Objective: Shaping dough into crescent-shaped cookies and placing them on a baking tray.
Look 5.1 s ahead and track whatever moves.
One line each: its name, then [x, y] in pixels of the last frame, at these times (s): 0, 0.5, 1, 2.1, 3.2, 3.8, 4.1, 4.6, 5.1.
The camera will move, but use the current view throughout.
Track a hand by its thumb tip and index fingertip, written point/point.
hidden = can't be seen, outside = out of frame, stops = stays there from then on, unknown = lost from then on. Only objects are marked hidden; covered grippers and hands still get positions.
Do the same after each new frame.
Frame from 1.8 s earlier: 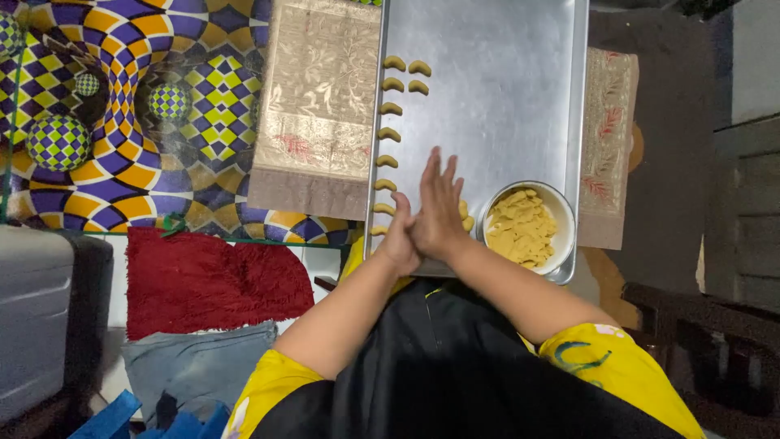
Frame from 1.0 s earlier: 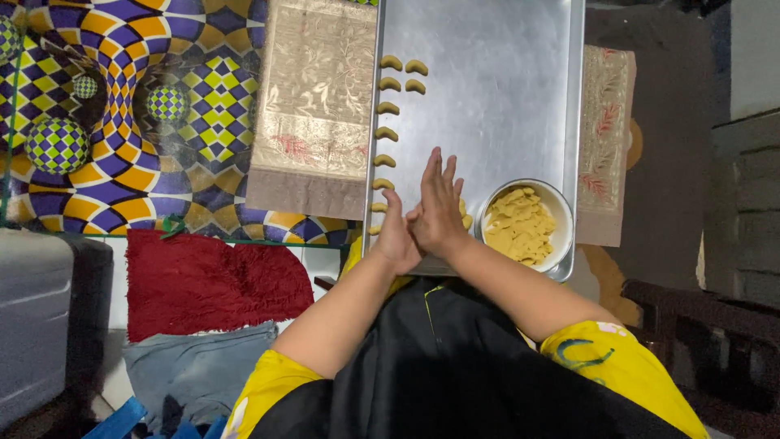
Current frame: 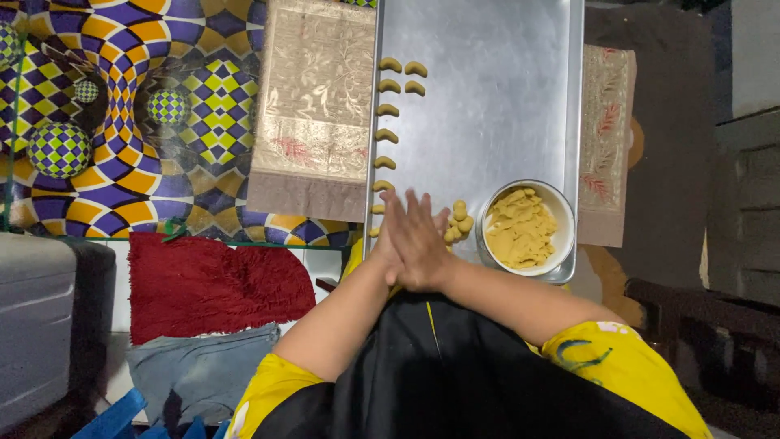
left hand: [387, 282]/[389, 199] [362, 185]/[413, 186] [360, 187]/[420, 175] [379, 186]/[439, 194] [358, 194]/[414, 180] [368, 186]/[433, 178] [360, 194]/[414, 184] [364, 194]/[417, 176] [366, 187]/[424, 172]
right hand: [393, 241]/[408, 185] [389, 280]/[397, 205] [392, 248]/[412, 186] [394, 221]/[413, 168] [390, 255]/[407, 193] [407, 227]/[426, 165] [392, 278]/[400, 198] [394, 255]/[411, 184] [397, 239]/[424, 174]

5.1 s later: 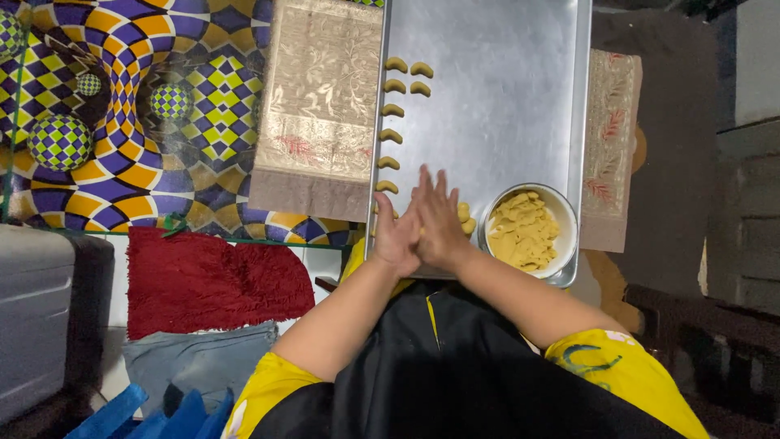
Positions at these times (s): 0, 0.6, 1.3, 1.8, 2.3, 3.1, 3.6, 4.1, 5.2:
small yellow dough piece: [422, 232] [419, 233] [415, 236] hidden hidden [418, 222] [423, 229] [434, 161] [420, 109]
left hand: [367, 188]/[426, 172] [372, 183]/[426, 170] [371, 204]/[426, 194] [370, 201]/[429, 185] [368, 204]/[417, 187] [356, 187]/[410, 181] [410, 185]/[410, 180] [394, 184]/[401, 192] [410, 194]/[406, 195]
right hand: [398, 239]/[425, 175] [399, 234]/[426, 171] [400, 250]/[419, 175] [407, 239]/[427, 167] [414, 227]/[434, 161] [412, 237]/[420, 206] [421, 234]/[420, 225] [432, 168]/[434, 160] [418, 123]/[426, 105]

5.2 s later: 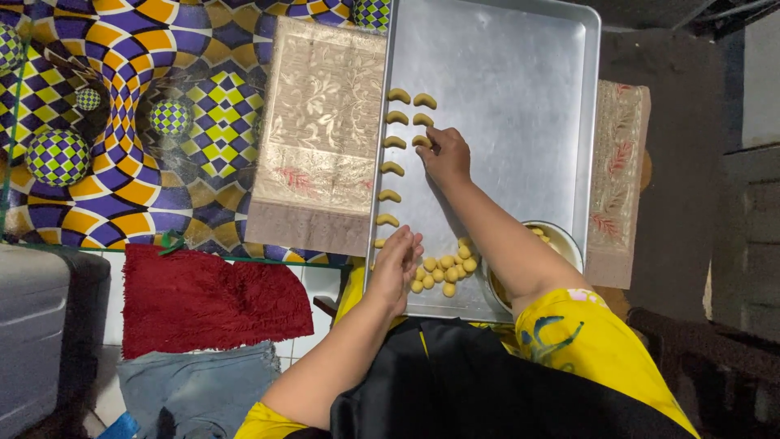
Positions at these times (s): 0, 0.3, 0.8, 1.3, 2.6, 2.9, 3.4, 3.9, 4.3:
left hand: [408, 232]/[404, 228] [404, 226]/[395, 220] [402, 227]/[401, 222] [391, 231]/[443, 239] [387, 230]/[453, 234] [385, 238]/[450, 246] [385, 241]/[450, 237] [384, 239]/[441, 242] [387, 239]/[450, 247]
right hand: [420, 151]/[428, 133] [430, 174]/[442, 151] [445, 278]/[443, 266] [419, 268]/[423, 225] [391, 292]/[414, 225] [410, 293]/[429, 224] [415, 287]/[432, 218] [403, 286]/[422, 215] [417, 264]/[437, 209]

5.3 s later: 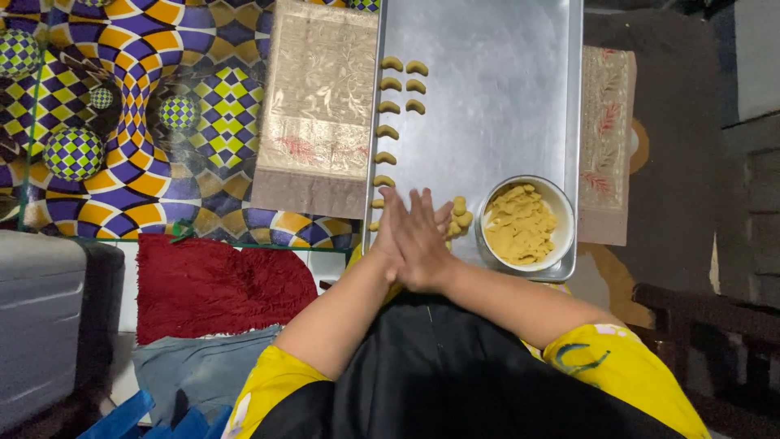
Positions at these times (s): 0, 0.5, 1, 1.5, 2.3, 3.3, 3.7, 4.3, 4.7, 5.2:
left hand: [381, 186]/[433, 188] [373, 179]/[416, 182] [366, 182]/[429, 172] [376, 187]/[441, 186] [365, 189]/[422, 180] [376, 196]/[433, 189] [373, 197]/[413, 177] [369, 192]/[416, 178] [366, 189]/[419, 168] [367, 184]/[421, 172]
right hand: [380, 283]/[394, 202] [394, 264]/[404, 200] [403, 230]/[426, 179] [417, 214]/[433, 167] [401, 246]/[414, 191] [415, 198]/[432, 156] [414, 219]/[436, 155] [390, 280]/[402, 196] [387, 236]/[411, 180] [393, 268]/[405, 188]

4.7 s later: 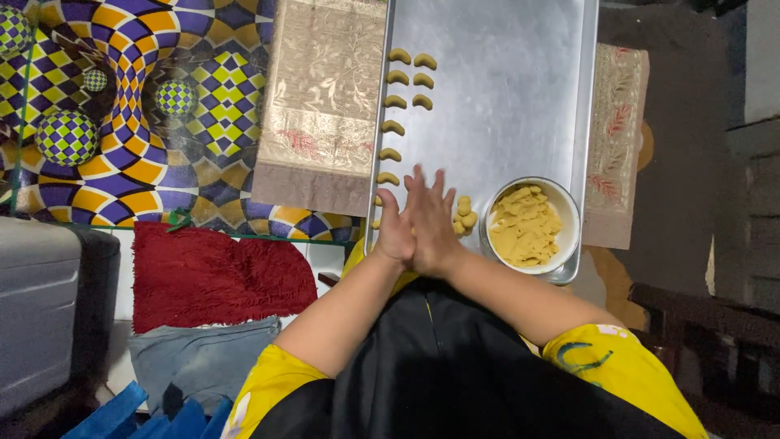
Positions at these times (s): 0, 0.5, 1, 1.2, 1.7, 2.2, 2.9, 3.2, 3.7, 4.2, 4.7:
small yellow dough piece: hidden hidden [415, 225] [416, 221] [420, 214] [424, 229] [427, 139] [422, 123] [420, 124] stops
left hand: [370, 184]/[424, 163] [372, 179]/[426, 167] [371, 188]/[420, 178] [370, 190]/[419, 175] [367, 181]/[426, 174] [413, 177]/[415, 172] [403, 180]/[385, 178] [409, 183]/[388, 179] [409, 182]/[391, 180] [407, 181]/[390, 180] [411, 185]/[412, 183]
right hand: [392, 232]/[416, 175] [398, 265]/[411, 183] [402, 247]/[418, 170] [410, 196]/[440, 149] [430, 215]/[441, 170] [423, 237]/[420, 220] [431, 142]/[433, 140] [424, 128]/[429, 123] [418, 134]/[427, 122] [421, 142]/[431, 124] [453, 204]/[460, 201]

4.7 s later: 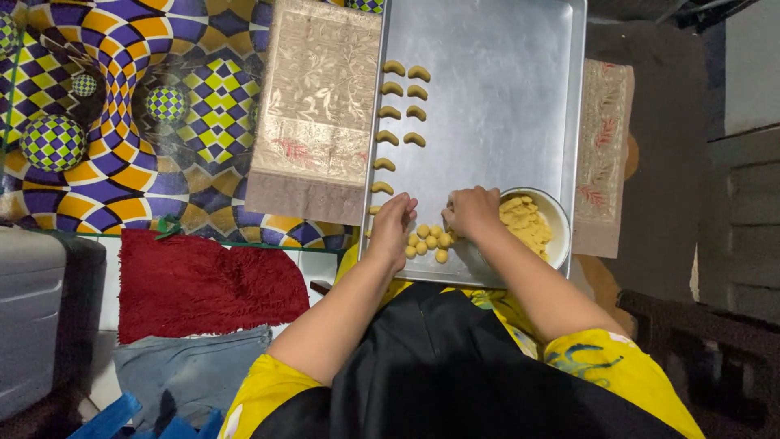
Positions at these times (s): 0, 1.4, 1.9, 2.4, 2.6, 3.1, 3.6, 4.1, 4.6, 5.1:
left hand: [405, 194]/[406, 192] [384, 199]/[431, 196] [378, 202]/[423, 198] [363, 192]/[422, 191] [389, 201]/[446, 207] [395, 203]/[415, 185] [364, 204]/[405, 185] [366, 196]/[427, 168] [369, 206]/[406, 184] [375, 195]/[416, 178]
right hand: [446, 213]/[453, 210] [397, 233]/[425, 169] [374, 299]/[394, 210] [390, 280]/[393, 214] [405, 228]/[425, 168] [391, 247]/[412, 185] [388, 307]/[395, 218] [388, 245]/[424, 176] [426, 223]/[449, 158] [399, 231]/[433, 171]

